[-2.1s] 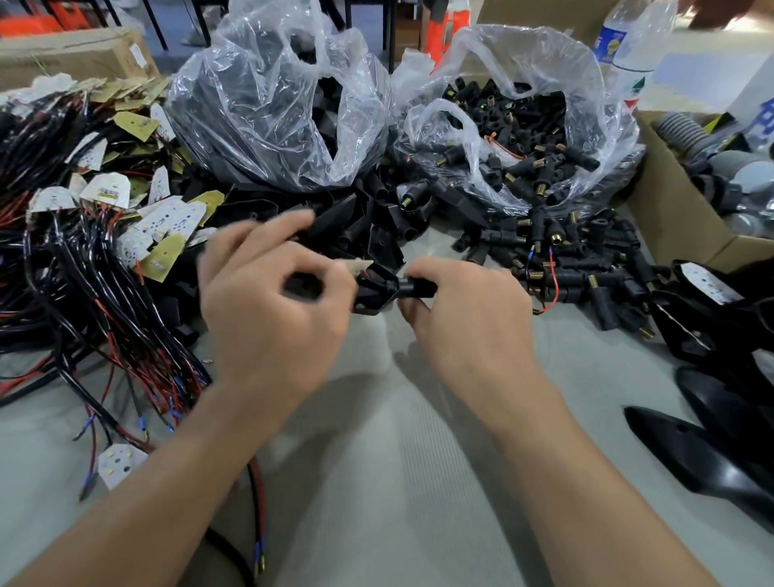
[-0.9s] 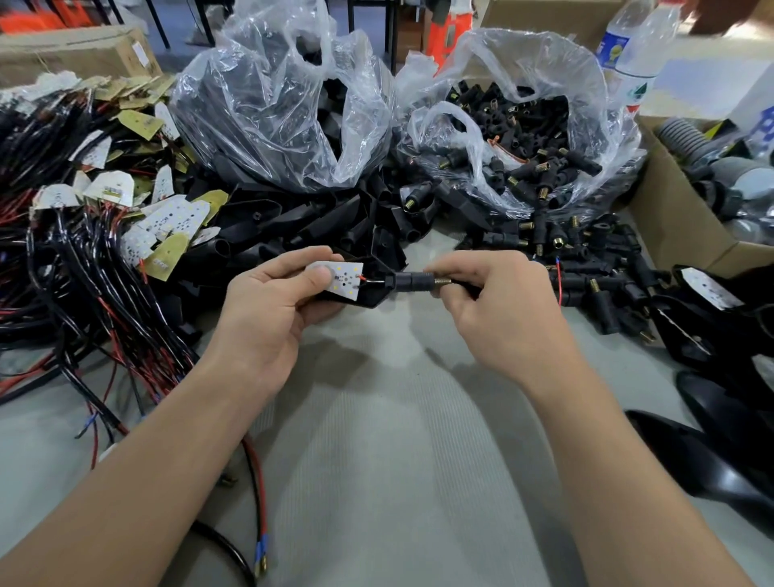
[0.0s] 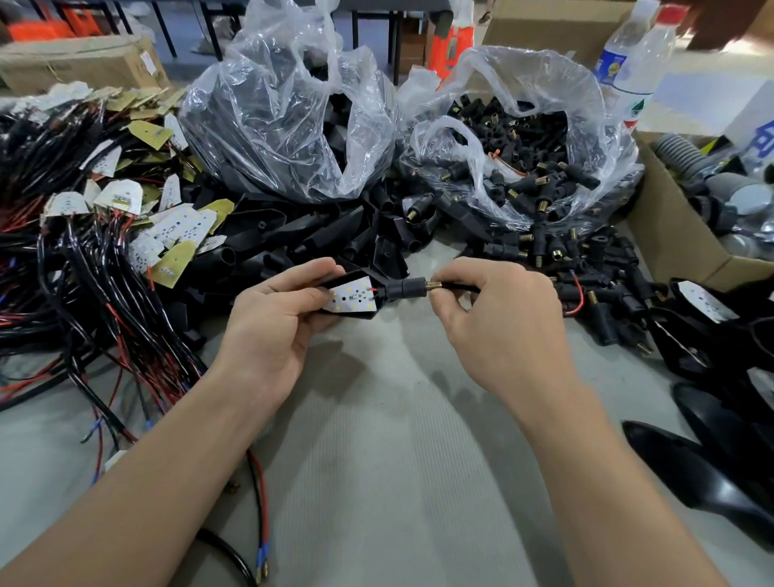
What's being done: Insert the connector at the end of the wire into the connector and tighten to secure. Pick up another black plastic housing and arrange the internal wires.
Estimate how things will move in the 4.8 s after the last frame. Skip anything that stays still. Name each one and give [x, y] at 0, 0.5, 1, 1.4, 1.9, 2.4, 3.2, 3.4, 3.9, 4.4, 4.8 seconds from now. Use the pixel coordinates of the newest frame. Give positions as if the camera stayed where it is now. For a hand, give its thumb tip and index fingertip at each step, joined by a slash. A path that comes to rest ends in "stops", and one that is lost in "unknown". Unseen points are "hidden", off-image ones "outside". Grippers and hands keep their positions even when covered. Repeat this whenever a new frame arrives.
black lamp housing assembled with LED board, wire and connector: [351, 295] [351, 263] [649, 310] [749, 366] [762, 364] stops
black plastic lamp housing: hidden hidden hidden hidden hidden hidden [386, 248] [366, 253] [180, 209] [86, 203] [118, 200]
left hand: [327, 296]/[337, 270] [341, 239]/[361, 242] [658, 291]/[666, 295] [689, 396]/[739, 350] [532, 350]/[549, 339] [370, 295]/[386, 267] [382, 263]/[374, 257] [382, 254]/[399, 245] [160, 165]/[205, 184] [63, 160]/[120, 177] [90, 159]/[141, 177]
right hand: [436, 282]/[433, 286] [449, 243]/[460, 255] outside outside [604, 410]/[564, 393] [488, 305]/[466, 293] [407, 285]/[399, 277] [388, 290]/[378, 282] [187, 345]/[204, 346] [167, 297]/[194, 315] [291, 220]/[276, 226]

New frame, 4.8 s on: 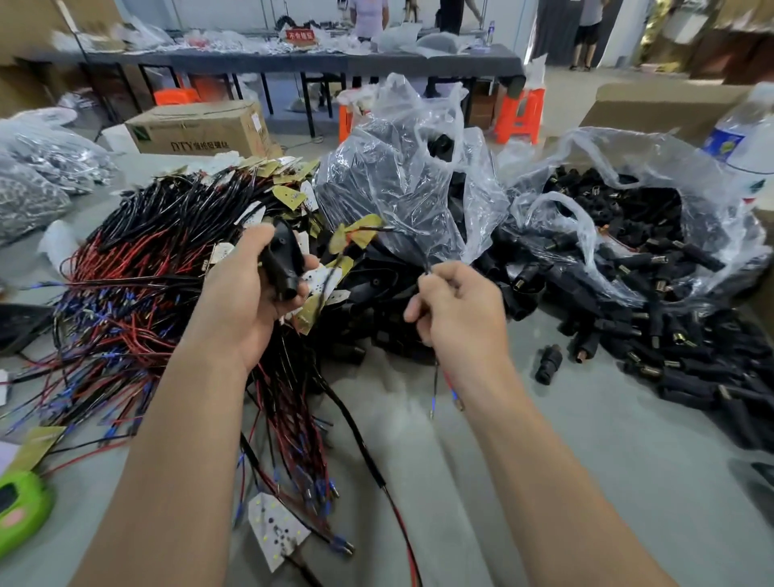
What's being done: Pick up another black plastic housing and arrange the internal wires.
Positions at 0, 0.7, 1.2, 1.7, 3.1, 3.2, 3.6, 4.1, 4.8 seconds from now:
black plastic lamp housing: [282, 259] [207, 265] [288, 239] [399, 277] [512, 316] [515, 324] [526, 335] [528, 361] [506, 346]
black wire with white LED board: hidden hidden hidden hidden [708, 303] [708, 301] [694, 310] [696, 308] [700, 298]
bunch of black and red wires with LED boards: [281, 381] [257, 341] [424, 313] [524, 421] stops
left hand: [272, 228]/[300, 241] [192, 239]/[219, 240] [281, 209]/[316, 218] [398, 249]/[428, 266] [516, 327]/[530, 306] [527, 335]/[528, 303] [537, 355]/[546, 306] [524, 335]/[545, 329] [510, 329]/[529, 316]
right hand: [422, 287]/[412, 292] [279, 384]/[295, 331] [456, 363]/[477, 377] [516, 329]/[505, 340] [636, 321]/[650, 311] [631, 317]/[644, 308] [632, 314]/[646, 306] [595, 317]/[608, 312] [592, 313]/[600, 319]

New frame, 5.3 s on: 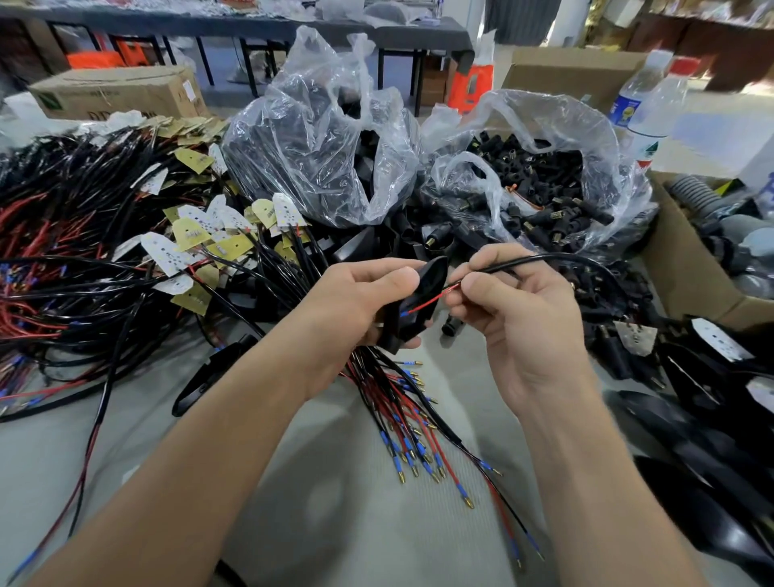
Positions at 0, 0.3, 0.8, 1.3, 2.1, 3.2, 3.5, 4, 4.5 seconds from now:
black plastic lamp housing: [414, 303] [412, 296] [414, 296] [407, 298] [409, 299] [408, 298] [407, 299] [406, 301] [400, 316]
black wire with white LED board: [544, 257] [552, 253] [559, 258] [560, 252] [549, 259] [536, 280] [541, 286] [519, 299] [538, 348]
left hand: [411, 277]/[433, 272] [412, 282]/[431, 264] [422, 287]/[434, 269] [396, 278]/[423, 272] [397, 275]/[429, 272] [395, 274]/[422, 271] [400, 276]/[434, 277] [408, 282]/[440, 283] [397, 292]/[409, 317]
right hand: [459, 287]/[472, 269] [453, 296]/[459, 284] [466, 282]/[472, 275] [462, 285]/[461, 278] [455, 289]/[459, 283] [428, 305]/[434, 298] [434, 315]/[428, 309] [408, 332]/[404, 326] [423, 281]/[453, 256]

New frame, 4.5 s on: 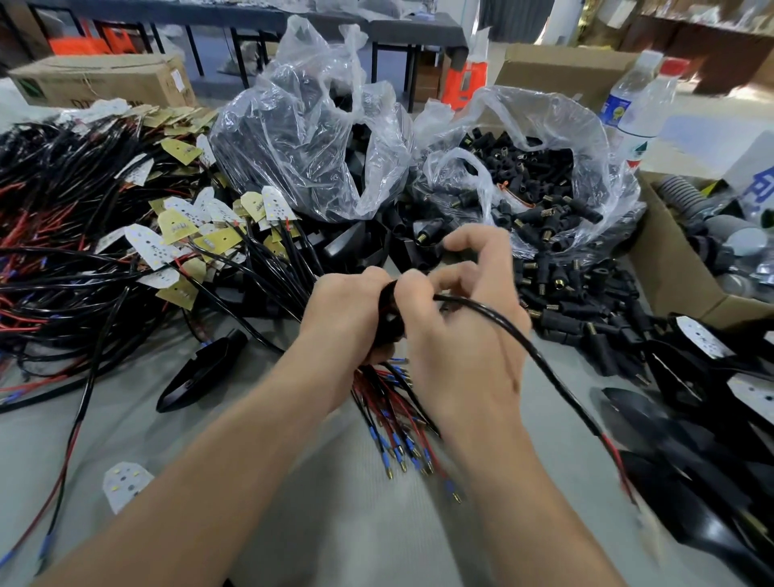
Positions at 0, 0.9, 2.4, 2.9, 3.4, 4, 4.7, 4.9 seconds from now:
black plastic lamp housing: [389, 312] [410, 283] [350, 257] [324, 263] [343, 263] [470, 390] [467, 440] [455, 456]
black wire with white LED board: [526, 345] [464, 258] [417, 321] [410, 317] [435, 261] [427, 284] [416, 307] [445, 311]
left hand: [387, 289]/[399, 314] [408, 277]/[432, 272] [340, 270]/[359, 225] [321, 284]/[344, 243] [346, 262]/[354, 241] [406, 273]/[424, 319] [421, 320]/[428, 340] [435, 337]/[443, 357]
right hand: [412, 277]/[442, 253] [430, 280]/[432, 312] [395, 305]/[387, 318] [396, 313]/[398, 316] [426, 278]/[416, 238] [446, 316]/[420, 311] [462, 265]/[435, 264] [492, 257]/[467, 253]

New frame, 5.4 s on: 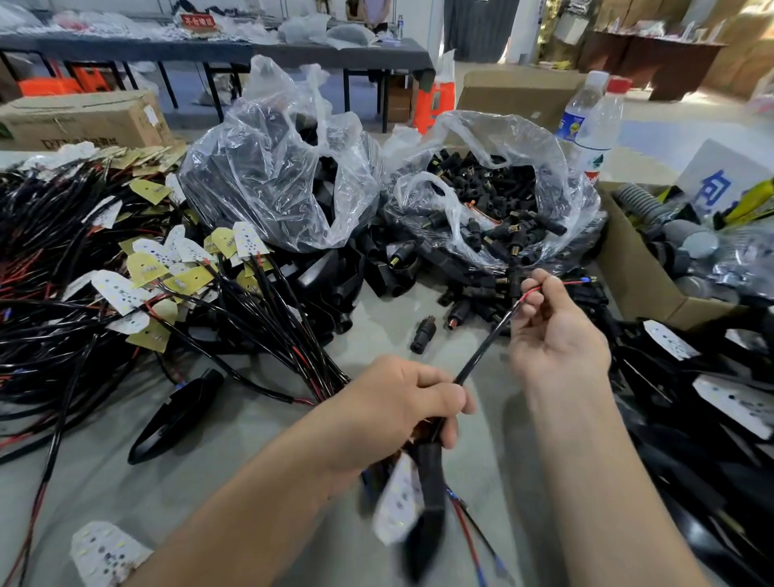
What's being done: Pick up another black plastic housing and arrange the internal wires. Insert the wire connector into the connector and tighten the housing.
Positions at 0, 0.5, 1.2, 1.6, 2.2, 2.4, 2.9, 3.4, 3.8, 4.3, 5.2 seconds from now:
black plastic lamp housing: [423, 514] [401, 460] [422, 415] [396, 377] [403, 361] [408, 359] [409, 356] [410, 372] [422, 398] [474, 544] [486, 558]
black wire with white LED board: [475, 359] [441, 305] [448, 290] [471, 282] [482, 281] [483, 277] [480, 275] [469, 269] [424, 292] [352, 382] [363, 398]
left hand: [456, 393]/[466, 416] [424, 349]/[441, 368] [432, 398]/[440, 369] [409, 351]/[389, 353] [388, 326]/[393, 335] [390, 337]/[398, 352] [402, 347]/[427, 345] [421, 369]/[415, 344] [434, 348]/[408, 360] [324, 287]/[345, 290] [344, 309]/[354, 305]
right hand: [534, 276]/[532, 275] [431, 293]/[412, 308] [424, 309]/[415, 315] [415, 309]/[412, 321] [427, 299]/[422, 311] [430, 294]/[425, 307] [428, 293]/[420, 300] [424, 305]/[415, 315] [410, 336]/[404, 353] [403, 479]/[408, 487] [412, 348]/[403, 343]

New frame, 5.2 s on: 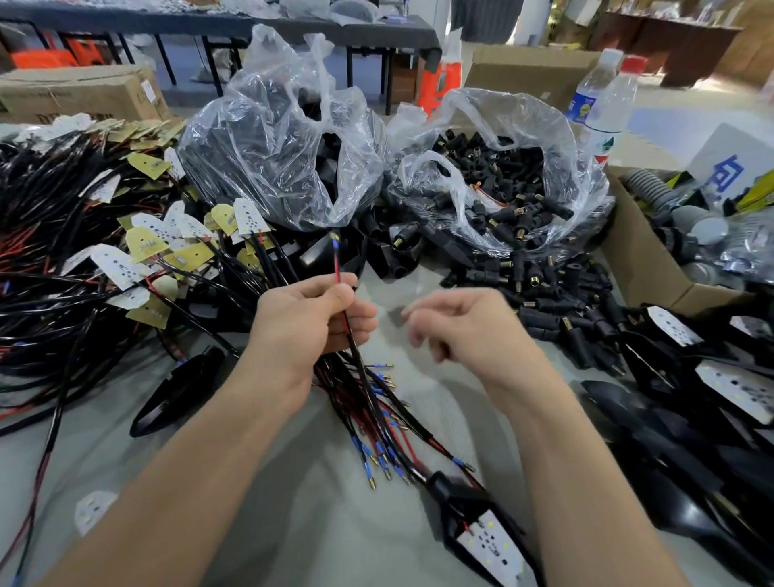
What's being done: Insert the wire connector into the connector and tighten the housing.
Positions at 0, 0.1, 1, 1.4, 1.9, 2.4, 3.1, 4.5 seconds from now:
black plastic lamp housing: [481, 533] [487, 546] [465, 548] [465, 549] [464, 550] [464, 549] [464, 546] [459, 539]
black wire with white LED board: [363, 378] [366, 393] [359, 441] [359, 442] [359, 443] [359, 441] [381, 415] [417, 401]
black cylindrical connector with brass tip: [425, 316] [425, 316] [447, 289] [451, 291] [457, 288] [440, 299] [417, 312] [383, 302]
left hand: [346, 289]/[356, 285] [359, 306]/[368, 299] [381, 316]/[381, 317] [378, 317]/[384, 315] [376, 317]/[384, 318] [382, 321]/[391, 315] [397, 334]/[399, 336] [382, 300]/[407, 300]
right hand: [413, 329]/[404, 324] [454, 307]/[435, 285] [444, 304]/[441, 284] [448, 313]/[447, 278] [449, 313]/[450, 279] [439, 319]/[434, 291] [420, 328]/[423, 276] [420, 287]/[403, 281]

